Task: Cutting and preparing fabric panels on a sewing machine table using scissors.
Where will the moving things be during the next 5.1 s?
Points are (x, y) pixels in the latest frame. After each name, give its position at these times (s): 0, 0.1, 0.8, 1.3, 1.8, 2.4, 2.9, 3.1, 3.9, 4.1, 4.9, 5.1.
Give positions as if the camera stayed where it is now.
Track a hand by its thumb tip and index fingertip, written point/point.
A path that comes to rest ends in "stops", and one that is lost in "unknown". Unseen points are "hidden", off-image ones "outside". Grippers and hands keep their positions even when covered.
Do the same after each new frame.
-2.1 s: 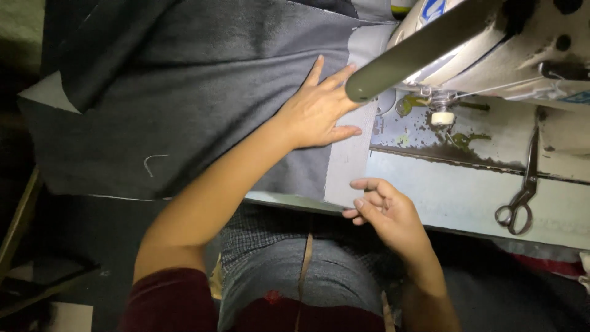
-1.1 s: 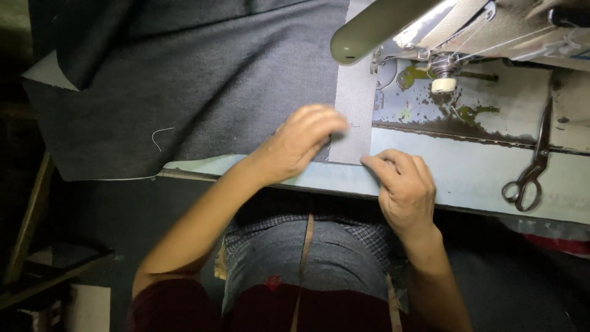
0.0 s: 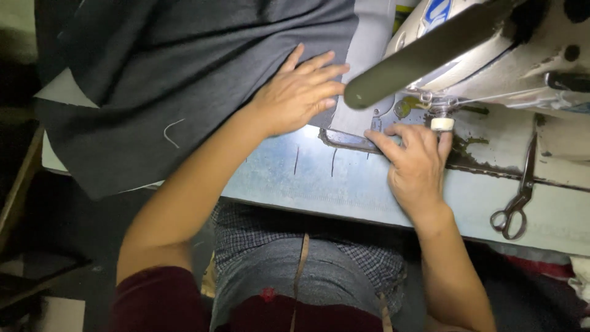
dark denim fabric piece with grey band: (203, 74) (202, 72) (196, 48) (201, 41) (194, 48) (161, 83) (174, 87) stops
dark metal tailor's scissors: (524, 192) (524, 192) (524, 192) (524, 195) (493, 223) (370, 182) (455, 197) (501, 204) (510, 211) stops
white sewing thread: hidden hidden hidden hidden hidden hidden hidden (418, 114) (399, 142) (415, 131) (404, 126) (386, 140)
left hand: (334, 103)/(346, 92) (337, 100)/(348, 87) (339, 79)/(350, 55) (341, 93)/(356, 91) (352, 83)/(363, 55) (334, 122)/(324, 74) (354, 145)/(351, 133) (416, 131)/(410, 104) (376, 137)/(387, 128) (418, 145)/(432, 146) (399, 141)/(403, 148) (371, 146)/(373, 154)
right hand: (402, 157)/(370, 134) (404, 152)/(370, 130) (494, 187)/(485, 161) (506, 224)/(517, 221) (474, 248)/(471, 247) (396, 191)/(374, 216) (433, 224)/(445, 229) (477, 232)/(492, 232) (393, 169)/(372, 166) (368, 196)/(357, 203) (347, 192)/(338, 192) (404, 155)/(394, 130)

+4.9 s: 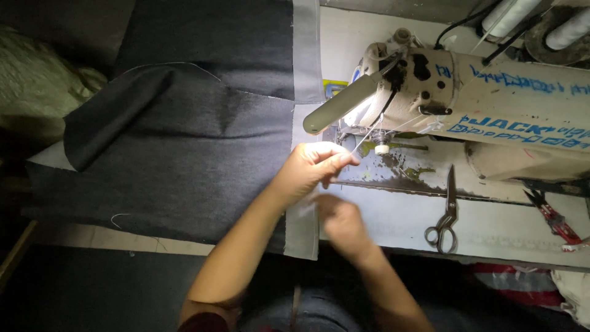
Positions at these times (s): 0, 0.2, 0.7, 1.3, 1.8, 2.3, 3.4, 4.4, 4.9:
dark metal tailor's scissors: (449, 215) (449, 215) (449, 215) (449, 215) (449, 215) (450, 217) (355, 234) (452, 202) (452, 202)
white sewing thread: (354, 152) (344, 163) (354, 148) (335, 140) (362, 157) (328, 155) (327, 146) hidden hidden
left hand: (349, 159)/(354, 165) (334, 170)/(338, 176) (352, 148)/(352, 151) (310, 131)/(311, 133) (363, 190)/(376, 189) (312, 176)/(316, 177) (327, 167)/(326, 163) (332, 138)/(321, 147) (331, 138)/(327, 140)
right hand: (323, 209)/(316, 210) (356, 171)/(347, 154) (317, 204)/(317, 211) (368, 149)/(380, 157) (388, 204)/(387, 200) (442, 255)/(449, 245) (381, 258)/(364, 270) (421, 197)/(425, 193) (374, 142)/(381, 143)

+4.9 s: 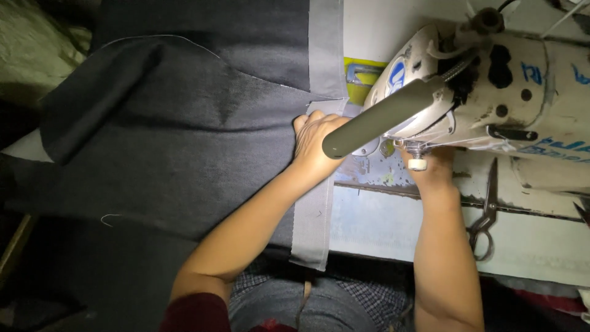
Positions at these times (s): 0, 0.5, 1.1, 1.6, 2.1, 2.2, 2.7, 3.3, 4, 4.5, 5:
dark denim fabric piece with grey band: (189, 124) (189, 124) (189, 124) (189, 124) (189, 124) (189, 124) (192, 129) (190, 156) (196, 169) (198, 178) (194, 186)
left hand: (352, 139)/(347, 140) (352, 140)/(349, 146) (353, 140)/(348, 147) (358, 134)/(354, 130) (313, 92)/(318, 89) (294, 80)/(299, 76) (274, 77)/(280, 74) (297, 218)/(281, 178) (313, 101)/(298, 77) (320, 95)/(309, 87) (314, 86)/(344, 81)
right hand: (402, 141)/(410, 142) (406, 141)/(413, 144) (399, 147)/(403, 151) (408, 139)/(411, 145) (402, 142)/(403, 148) (404, 142)/(404, 148) (441, 133)/(439, 143) (336, 199)/(328, 187) (296, 260)/(325, 219) (316, 266)/(338, 225) (320, 250)/(333, 222)

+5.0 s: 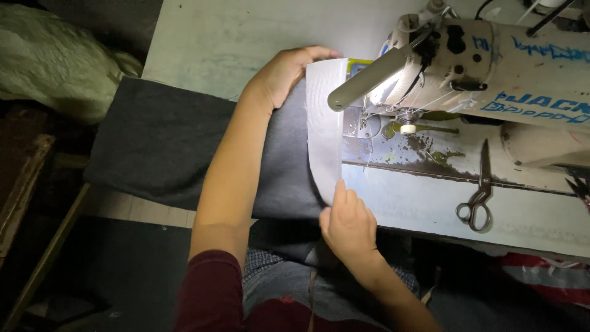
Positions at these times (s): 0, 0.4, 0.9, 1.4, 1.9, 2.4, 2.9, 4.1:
dark denim fabric piece with grey band: (226, 152) (237, 157) (242, 162) (242, 163) (247, 152) (245, 146) (243, 140) (243, 130)
left hand: (321, 58)/(344, 57) (347, 109)/(339, 106) (358, 124)/(349, 112) (346, 163)/(357, 140) (348, 150)/(356, 129) (345, 146)/(357, 131) (341, 151)/(354, 149) (345, 174)/(358, 161)
right hand: (330, 210)/(340, 185) (333, 243)/(323, 228) (348, 177)/(350, 162) (353, 190)/(360, 169) (358, 179)/(365, 158) (361, 186)/(359, 168) (366, 178)/(370, 159) (356, 217)/(360, 211)

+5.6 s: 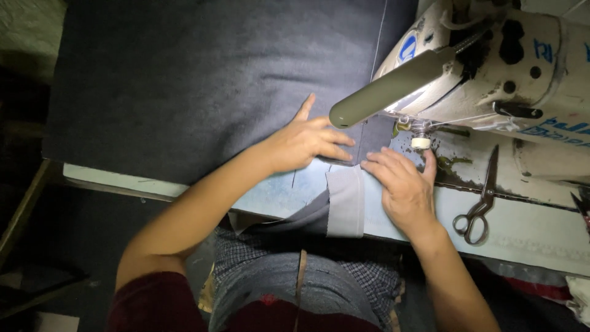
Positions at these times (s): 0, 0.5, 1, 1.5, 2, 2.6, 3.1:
dark denim fabric piece with grey band: (226, 92) (228, 72) (227, 64) (228, 54) (228, 49) (229, 48) (231, 40)
left hand: (328, 145)/(348, 158) (335, 116)/(350, 132) (338, 104)/(345, 99) (411, 294)/(435, 284) (351, 136)/(362, 135) (367, 263)/(380, 252) (336, 317)/(346, 299)
right hand: (382, 171)/(365, 167) (391, 138)/(369, 138) (396, 132)/(372, 127) (403, 134)/(379, 130) (406, 138)/(381, 130) (404, 137)/(380, 128) (404, 131)/(380, 122)

